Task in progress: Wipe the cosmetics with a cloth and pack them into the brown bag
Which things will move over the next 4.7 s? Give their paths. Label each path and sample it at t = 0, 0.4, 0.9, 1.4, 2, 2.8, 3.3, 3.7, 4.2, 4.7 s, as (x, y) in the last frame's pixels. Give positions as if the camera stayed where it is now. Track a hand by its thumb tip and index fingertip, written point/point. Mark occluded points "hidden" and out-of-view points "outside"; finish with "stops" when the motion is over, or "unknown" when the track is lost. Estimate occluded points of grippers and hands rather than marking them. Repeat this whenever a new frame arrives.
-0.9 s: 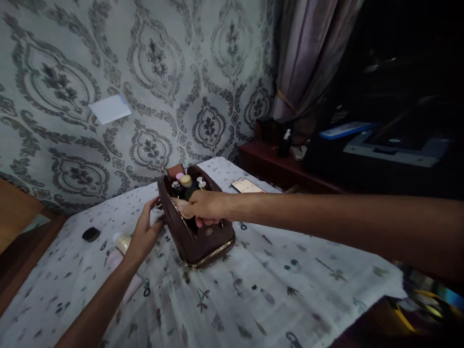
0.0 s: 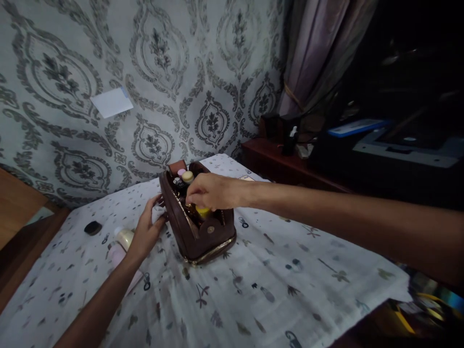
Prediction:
white cloth: (157, 213) (162, 214) (163, 214) hidden hidden (134, 278) (133, 285) (134, 280) (130, 287) (131, 298)
small jar with black lid: (93, 228) (93, 228) (93, 228) (93, 228) (93, 227) (144, 264) (146, 275) (146, 263) (141, 273) (142, 277)
right hand: (193, 201)/(194, 211) (223, 186)/(218, 191) (209, 219)/(202, 223) (149, 290)/(148, 299) (143, 299)/(136, 305) (150, 263)/(146, 261) (147, 273)/(149, 267) (150, 259)/(150, 261) (144, 269)/(137, 268) (144, 275)/(143, 269)

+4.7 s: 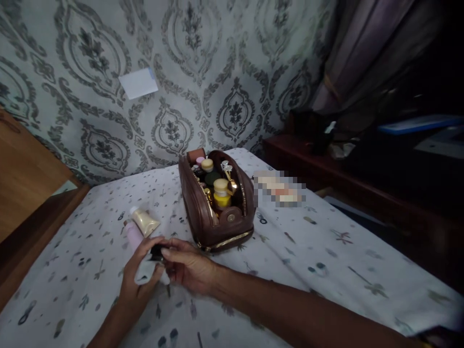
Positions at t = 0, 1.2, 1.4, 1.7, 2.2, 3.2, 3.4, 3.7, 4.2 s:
white cloth: (148, 271) (177, 157) (197, 154) (199, 156) (195, 150) (209, 165) (209, 165) (209, 165) hidden
small jar with black lid: (158, 253) (195, 158) (211, 158) (211, 160) (204, 157) hidden hidden hidden (209, 171)
left hand: (160, 258)/(161, 240) (194, 161)/(192, 148) (212, 159)/(211, 150) (213, 161)/(211, 155) (206, 157)/(205, 152) (211, 175)/(216, 165) (212, 175)/(216, 164) (212, 175)/(216, 163) (183, 170)/(184, 173)
right hand: (163, 250)/(159, 246) (168, 240)/(163, 245) (169, 241)/(163, 246) (170, 242)/(162, 246) (168, 241)/(161, 247) stops

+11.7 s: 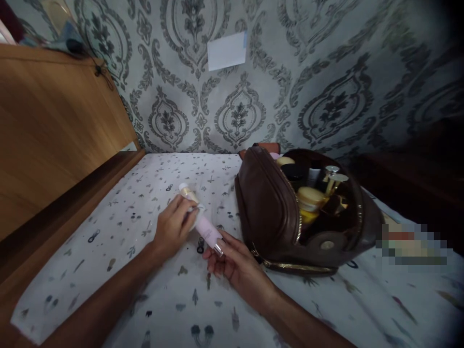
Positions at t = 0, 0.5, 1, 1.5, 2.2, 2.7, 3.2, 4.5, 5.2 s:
white cloth: (194, 210) (207, 231) (177, 200) (208, 228) (201, 220) (197, 217) (190, 212) (211, 236) (187, 217)
pink tube with silver cap: (207, 230) (194, 218) (200, 224) (200, 216) (211, 231) (209, 236) (210, 232) (210, 222) (208, 238)
left hand: (194, 209)/(198, 208) (214, 236)/(216, 233) (181, 197)/(184, 193) (211, 231)/(215, 226) (203, 222)/(208, 218) (199, 219)/(203, 212) (195, 211)/(198, 207) (213, 240)/(220, 232) (195, 209)/(194, 208)
right hand: (216, 238)/(206, 236) (212, 243)/(209, 225) (219, 231)/(210, 231) (221, 237)/(215, 236) (223, 237)/(211, 236) (218, 241)/(211, 249) (218, 240)/(208, 231) (219, 232)/(216, 239) (217, 239)/(208, 250)

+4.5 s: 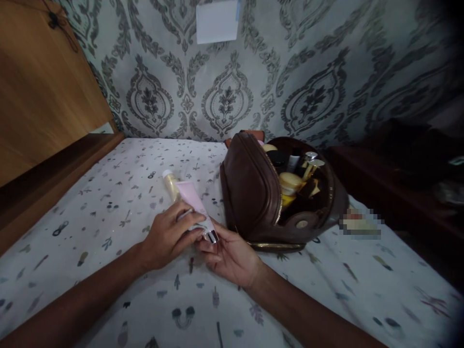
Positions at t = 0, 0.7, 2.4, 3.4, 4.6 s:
white cloth: (196, 220) (171, 202) (169, 203) (222, 196) hidden
pink tube with silver cap: (195, 207) (195, 222) (180, 218) (266, 131) (244, 146)
left hand: (197, 225)/(205, 217) (179, 194)/(179, 194) (184, 181)/(177, 183) (234, 189)/(223, 191) (229, 198)/(222, 198)
right hand: (204, 216)/(201, 224) (202, 223)/(192, 235) (212, 271)/(199, 242) (321, 99)/(309, 100) (270, 131)/(264, 132)

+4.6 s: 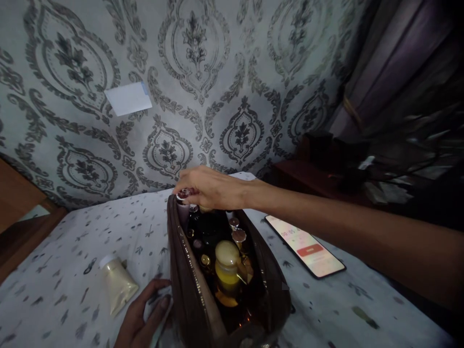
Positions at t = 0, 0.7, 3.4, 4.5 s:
white cloth: hidden hidden (94, 282) outside
cream tube with white cap: (118, 283) (118, 283) (117, 306) outside
left hand: (165, 296)/(169, 283) (164, 294)/(168, 284) (114, 268)/(105, 269) outside/(79, 343)
right hand: (187, 201)/(180, 204) (193, 212)/(187, 210) outside outside

